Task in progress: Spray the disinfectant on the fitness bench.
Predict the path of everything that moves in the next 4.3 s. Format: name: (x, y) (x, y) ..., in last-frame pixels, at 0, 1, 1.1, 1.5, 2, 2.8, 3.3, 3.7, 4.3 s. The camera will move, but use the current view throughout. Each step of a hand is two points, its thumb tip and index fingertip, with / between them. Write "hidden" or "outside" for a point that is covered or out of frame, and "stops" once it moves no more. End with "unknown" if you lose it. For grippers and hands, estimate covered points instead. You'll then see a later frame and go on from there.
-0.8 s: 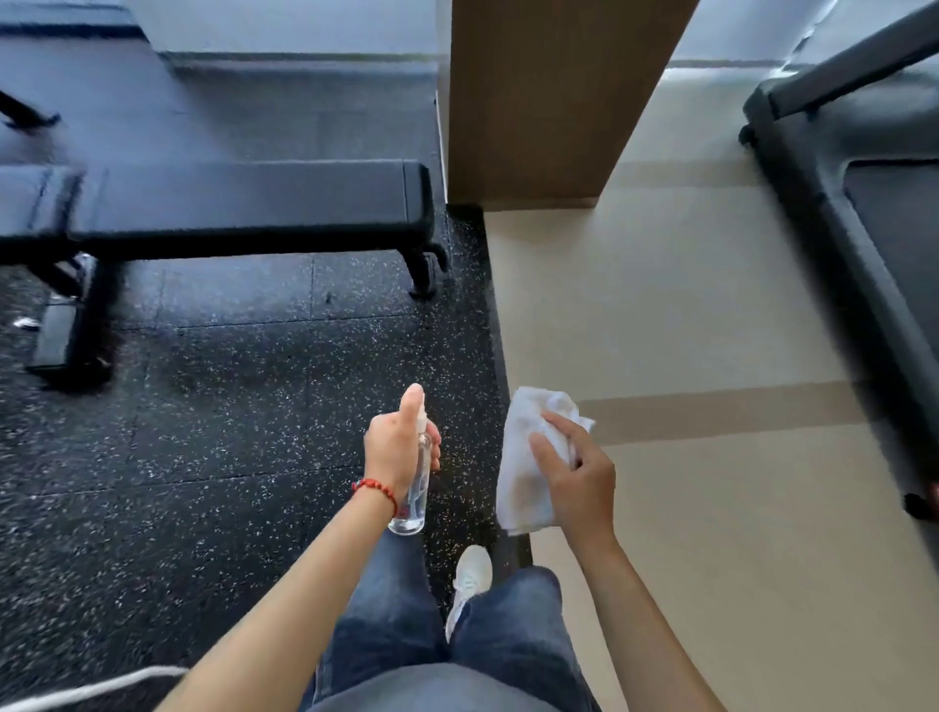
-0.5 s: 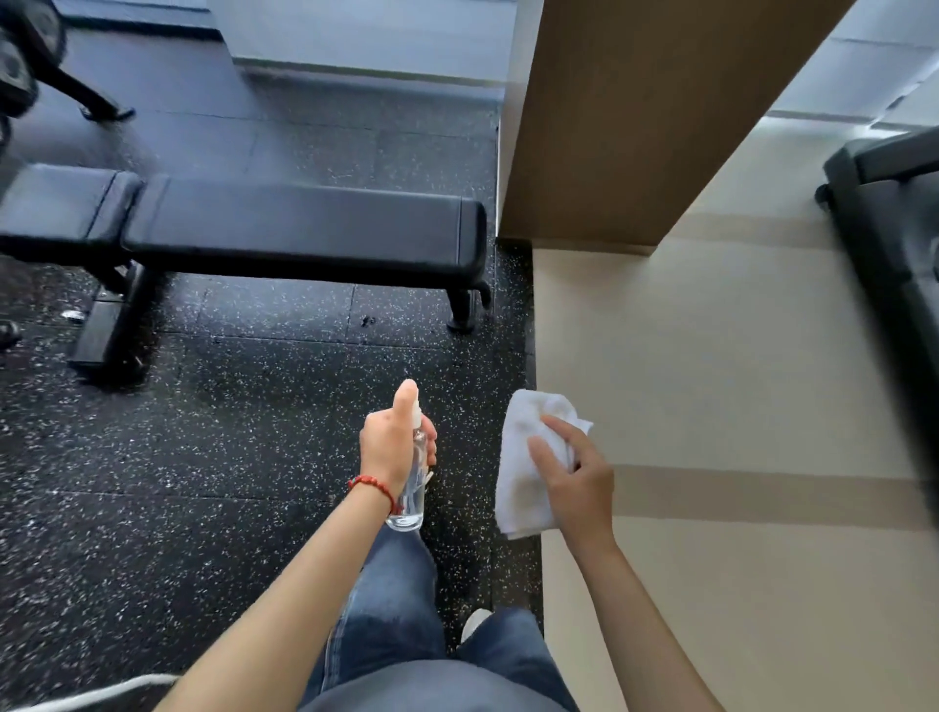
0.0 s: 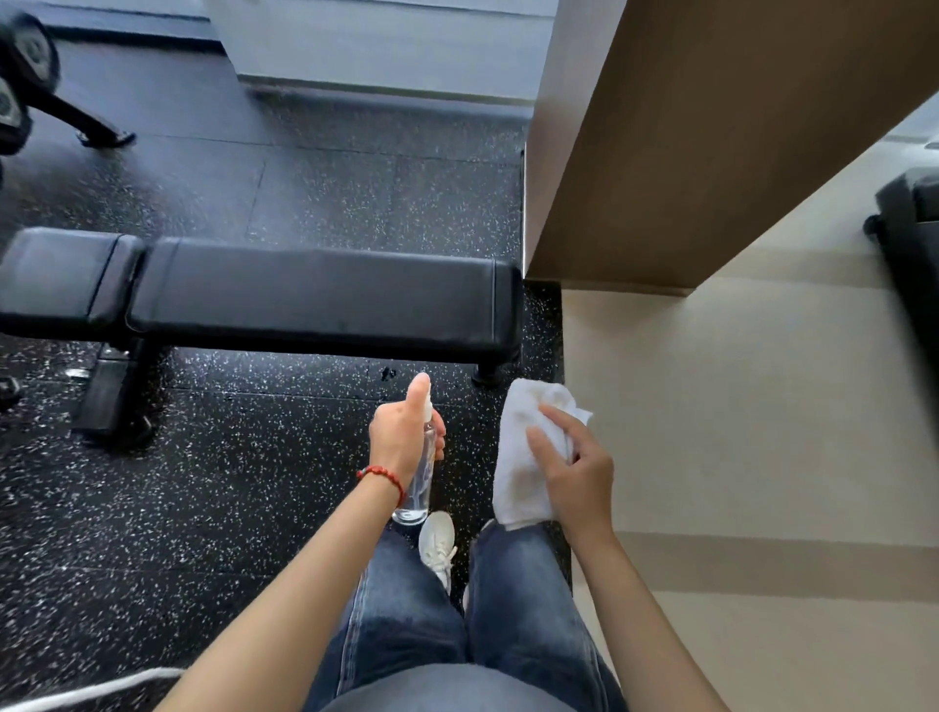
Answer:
small clear spray bottle: (418, 465) (390, 300) (372, 289) (247, 274) (97, 263) outside outside outside outside
white cleaning cloth: (531, 452) (474, 254) (455, 246) (335, 221) (192, 206) outside outside outside outside
left hand: (421, 376)/(443, 433) (378, 245)/(402, 272) (360, 237)/(384, 262) (238, 225)/(260, 248) (77, 215)/(113, 238) outside outside outside outside
right hand: (528, 430)/(536, 408) (466, 245)/(467, 224) (448, 237)/(448, 217) (331, 210)/(332, 194) (190, 197)/(186, 177) outside outside outside outside

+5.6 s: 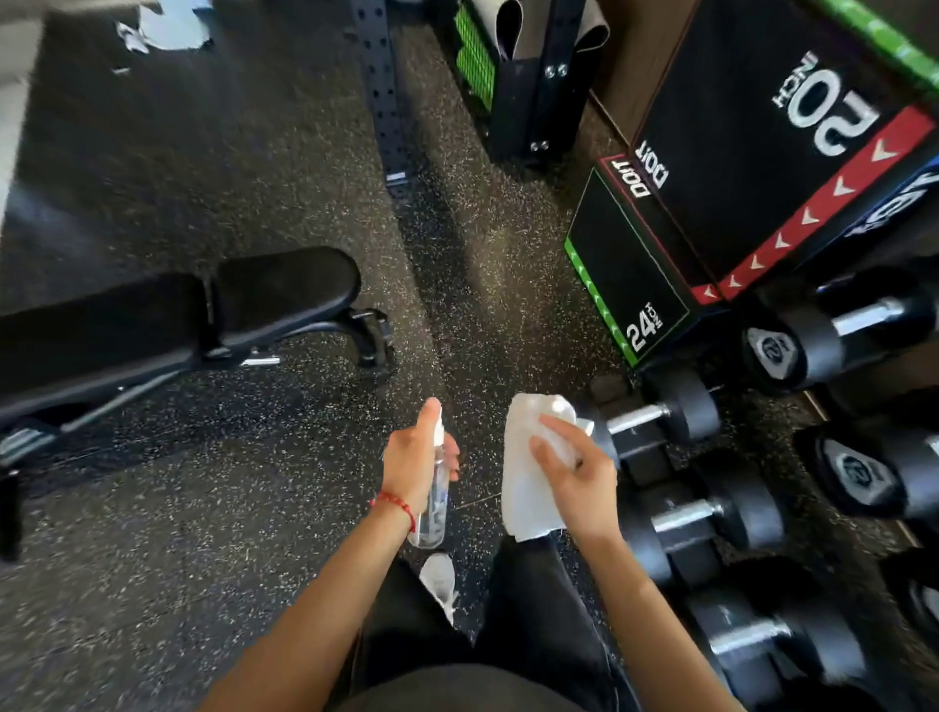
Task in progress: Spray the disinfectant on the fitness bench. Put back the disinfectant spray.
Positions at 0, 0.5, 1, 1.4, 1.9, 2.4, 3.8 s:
small clear spray bottle: (434, 487) (485, 292) (471, 160) (474, 87) (560, 32) outside outside
white cleaning cloth: (537, 464) (566, 265) (541, 154) (536, 83) (612, 36) outside outside
left hand: (432, 400)/(457, 455) (476, 230)/(499, 270) (469, 111)/(486, 144) (477, 47)/(488, 75) outside/(576, 24) outside outside
right hand: (533, 440)/(538, 419) (558, 251)/(562, 231) (538, 142)/(542, 131) (535, 76)/(541, 60) (614, 25)/(620, 19) outside outside

